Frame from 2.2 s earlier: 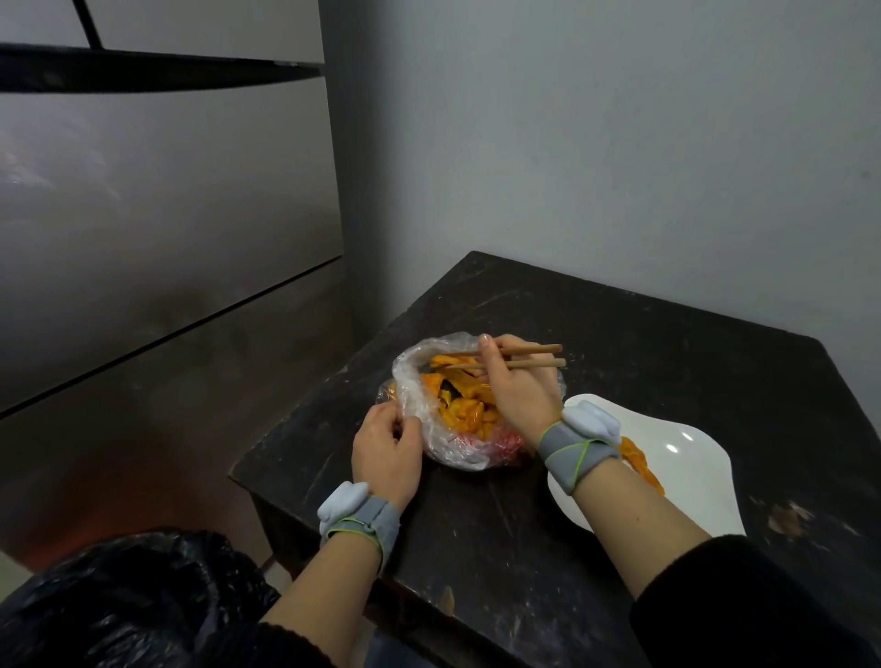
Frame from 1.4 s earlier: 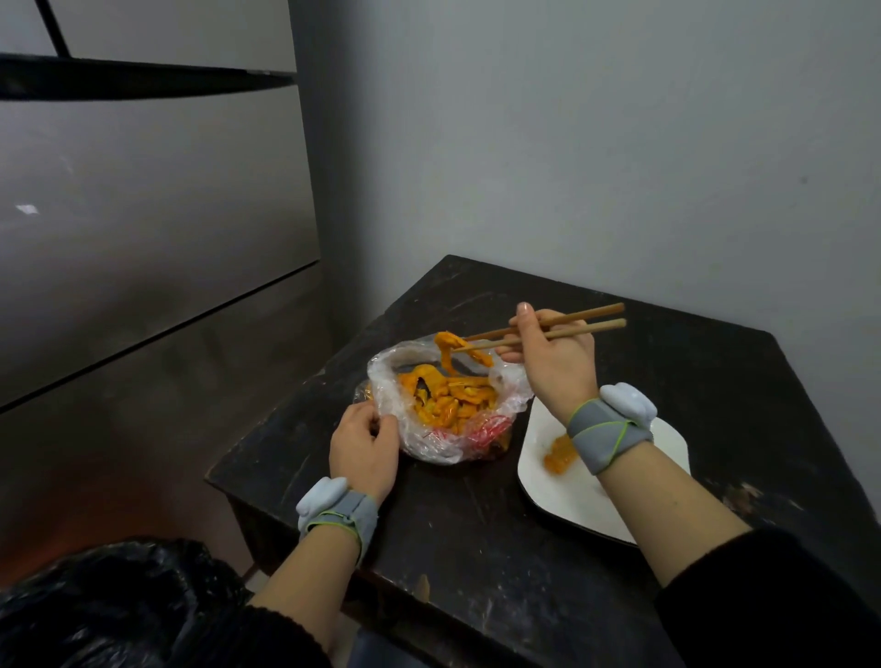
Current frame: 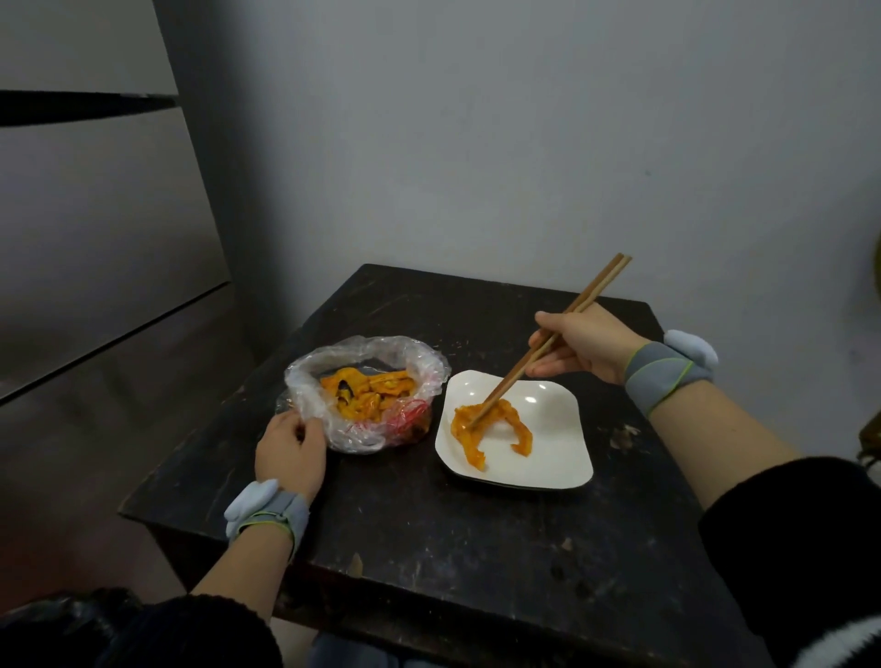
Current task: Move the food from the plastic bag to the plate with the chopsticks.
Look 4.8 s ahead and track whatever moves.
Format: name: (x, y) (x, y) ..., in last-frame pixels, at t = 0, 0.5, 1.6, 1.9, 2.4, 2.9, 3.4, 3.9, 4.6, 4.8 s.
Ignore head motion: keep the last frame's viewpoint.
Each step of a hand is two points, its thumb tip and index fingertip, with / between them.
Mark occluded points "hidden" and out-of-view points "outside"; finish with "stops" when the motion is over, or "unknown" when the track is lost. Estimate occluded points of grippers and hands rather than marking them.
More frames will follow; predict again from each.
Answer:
pair of wooden chopsticks: (552, 340) (537, 311) (412, 355) (417, 360) (411, 364) (422, 368) (466, 344) (555, 350) (589, 378) (587, 364)
long thick orange food strip: hidden hidden (324, 378) (324, 378) (320, 378) (332, 366) (372, 357) (464, 380) (502, 456) (499, 459)
left hand: (309, 413)/(313, 423) (306, 414)/(315, 425) (301, 420)/(316, 430) (300, 418)/(316, 433) (299, 418)/(315, 435) (291, 416)/(307, 413) (307, 415)/(317, 423) stops
right hand: (534, 316)/(528, 342) (522, 290)/(510, 312) (401, 331)/(385, 356) (417, 332)/(397, 357) (411, 338)/(391, 364) (440, 354)/(418, 365) (480, 332)/(461, 339) (572, 337)/(555, 347) (595, 355)/(582, 376) (596, 338)/(582, 359)

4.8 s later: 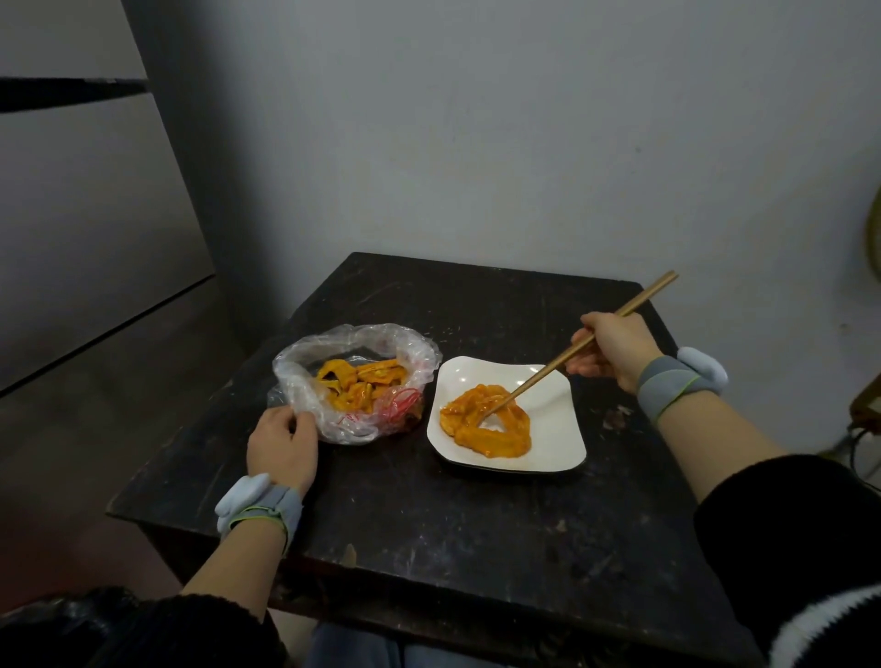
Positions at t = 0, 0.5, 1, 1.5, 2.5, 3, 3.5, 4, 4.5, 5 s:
pair of wooden chopsticks: (578, 346) (521, 302) (434, 328) (412, 338) (415, 342) (427, 347) (471, 339) (588, 340) (591, 337) (554, 288)
folded orange food piece: (335, 372) (335, 372) (335, 372) (335, 372) (330, 375) (331, 359) (368, 347) (480, 362) (494, 386) (493, 380)
left hand: (302, 408)/(308, 422) (298, 411)/(307, 417) (297, 412)/(308, 419) (299, 410)/(311, 424) (300, 410)/(314, 422) (300, 410)/(311, 425) (302, 409)/(312, 425) (313, 410)/(322, 430) (320, 409)/(327, 432) (314, 411)/(323, 423)
right hand: (587, 319)/(573, 341) (531, 272)/(511, 292) (424, 311)/(414, 328) (406, 315)/(398, 335) (404, 327)/(399, 341) (427, 341)/(421, 342) (475, 331)/(463, 337) (592, 326)/(583, 334) (589, 319)/(580, 335) (542, 270)/(528, 287)

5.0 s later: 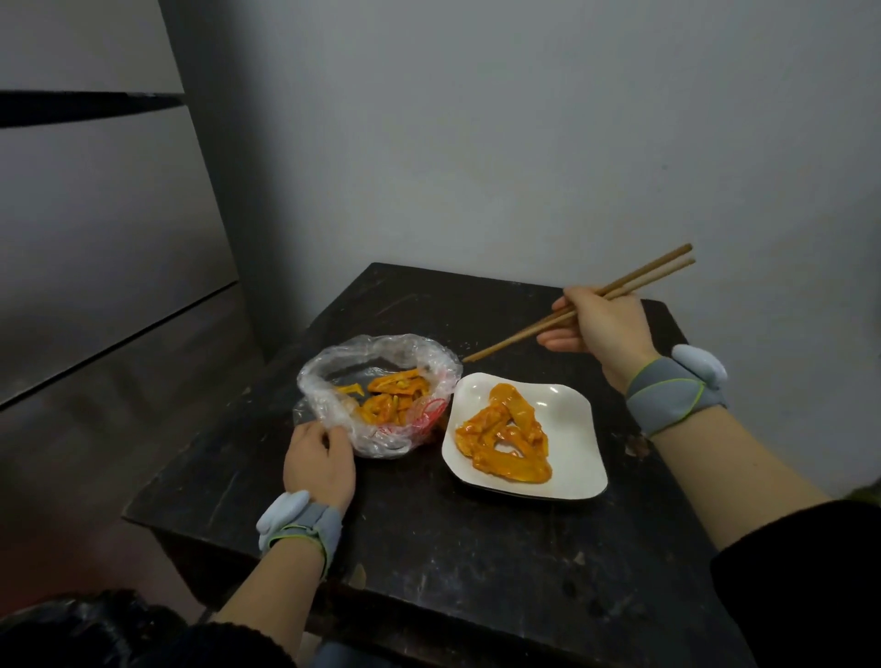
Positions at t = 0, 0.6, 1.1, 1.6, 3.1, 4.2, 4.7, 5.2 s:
pair of wooden chopsticks: (578, 309) (439, 347) (404, 360) (415, 356) (424, 343) (463, 345) (504, 332) (620, 344)
L-shaped orange food strip: (350, 390) (350, 390) (346, 387) (351, 378) (354, 375) (365, 357) (391, 344) (490, 352)
right hand: (566, 289)/(552, 306) (417, 332)/(420, 346) (380, 342)/(375, 367) (387, 338)/(389, 362) (411, 326)/(414, 335) (459, 329)/(445, 341) (503, 312)/(487, 322) (618, 320)/(599, 332)

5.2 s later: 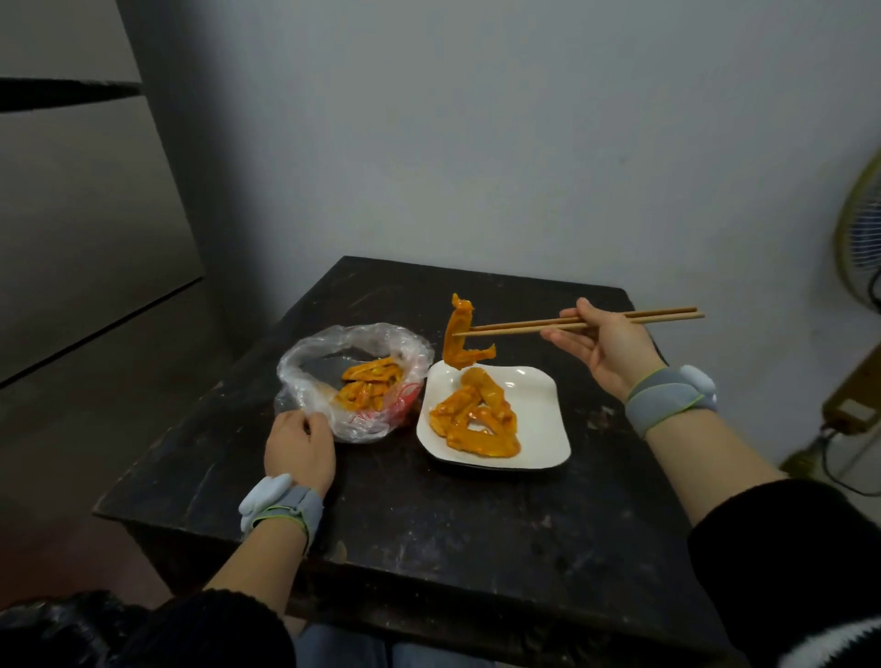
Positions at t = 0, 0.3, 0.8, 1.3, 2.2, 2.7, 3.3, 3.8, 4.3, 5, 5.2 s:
pair of wooden chopsticks: (580, 324) (643, 337) (561, 318) (539, 312) (421, 329) (393, 346) (391, 333) (423, 318) (443, 317) (478, 304) (510, 307)
L-shaped orange food strip: (460, 336) (519, 364) (510, 388) (510, 404) hidden hidden hidden hidden hidden (515, 406) (515, 406)
wide forked orange food piece: (369, 370) (369, 370) (369, 370) (369, 370) (369, 370) (363, 370) (364, 361) (367, 353) (364, 340) (377, 317) (409, 329)
right hand: (577, 302)/(560, 314) (630, 315)/(617, 334) (538, 304)/(547, 321) (524, 294)/(531, 310) (402, 318)/(403, 326) (372, 330)/(376, 357) (365, 316)/(378, 344) (411, 292)/(405, 317) (444, 300)/(442, 310) (479, 288)/(473, 294) (514, 290)/(508, 296)

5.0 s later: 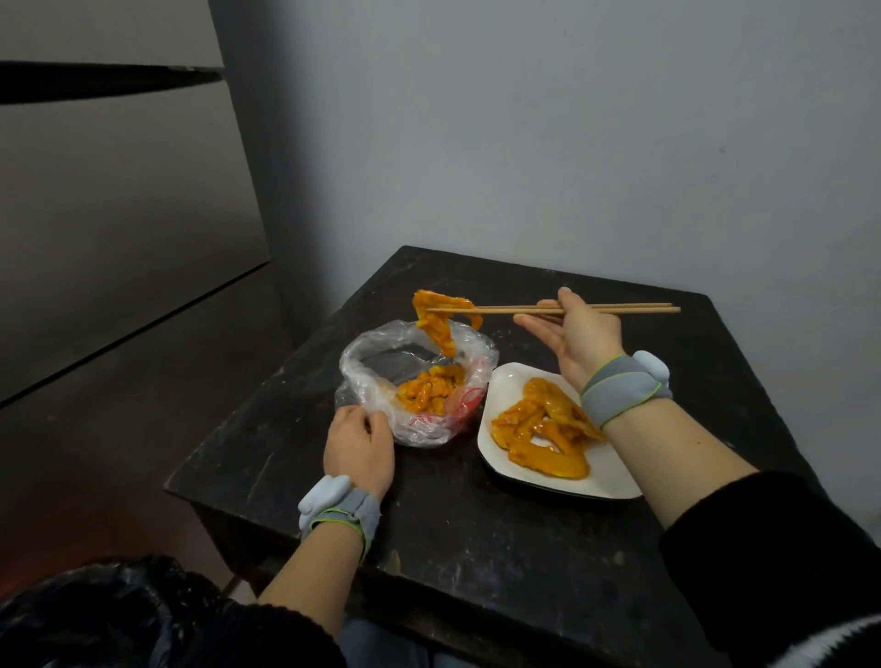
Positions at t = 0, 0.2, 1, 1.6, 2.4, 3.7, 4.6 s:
pair of wooden chopsticks: (553, 309) (591, 315) (639, 357) (629, 341) (525, 317) (529, 336) (569, 319)
wide forked orange food piece: (440, 315) (475, 330) (558, 454) (557, 462) stops
bent ridged orange food strip: hidden hidden hidden hidden (444, 376) (441, 354) (451, 324)
right hand: (556, 291)/(549, 298) (597, 295)/(589, 302) (628, 331)/(623, 353) (620, 313)/(613, 333) (505, 300)/(505, 312) (532, 319)/(514, 333) (575, 304)/(562, 311)

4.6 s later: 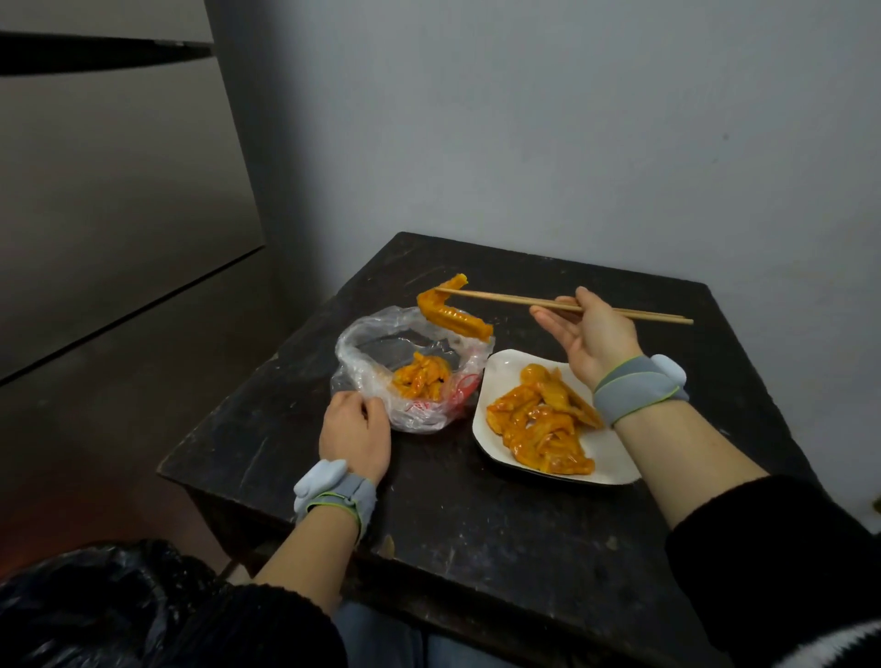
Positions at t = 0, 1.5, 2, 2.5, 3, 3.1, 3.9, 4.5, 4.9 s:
pair of wooden chopsticks: (564, 304) (648, 339) (643, 302) (527, 309) (493, 318) (490, 317) (493, 316) (473, 327) (454, 348)
bent ridged orange food strip: (446, 310) (570, 414) (570, 422) (570, 422) (570, 422) (570, 422) (570, 422) hidden hidden
lumpy orange food piece: hidden hidden hidden (412, 381) (412, 381) (412, 381) (401, 365) stops
right hand: (571, 289)/(558, 297) (647, 315)/(636, 333) (641, 280)/(627, 297) (516, 282)/(505, 302) (468, 307)/(465, 319) (464, 308)/(462, 321) (483, 292)/(482, 309) (443, 318)/(442, 330) (423, 334)/(422, 356)

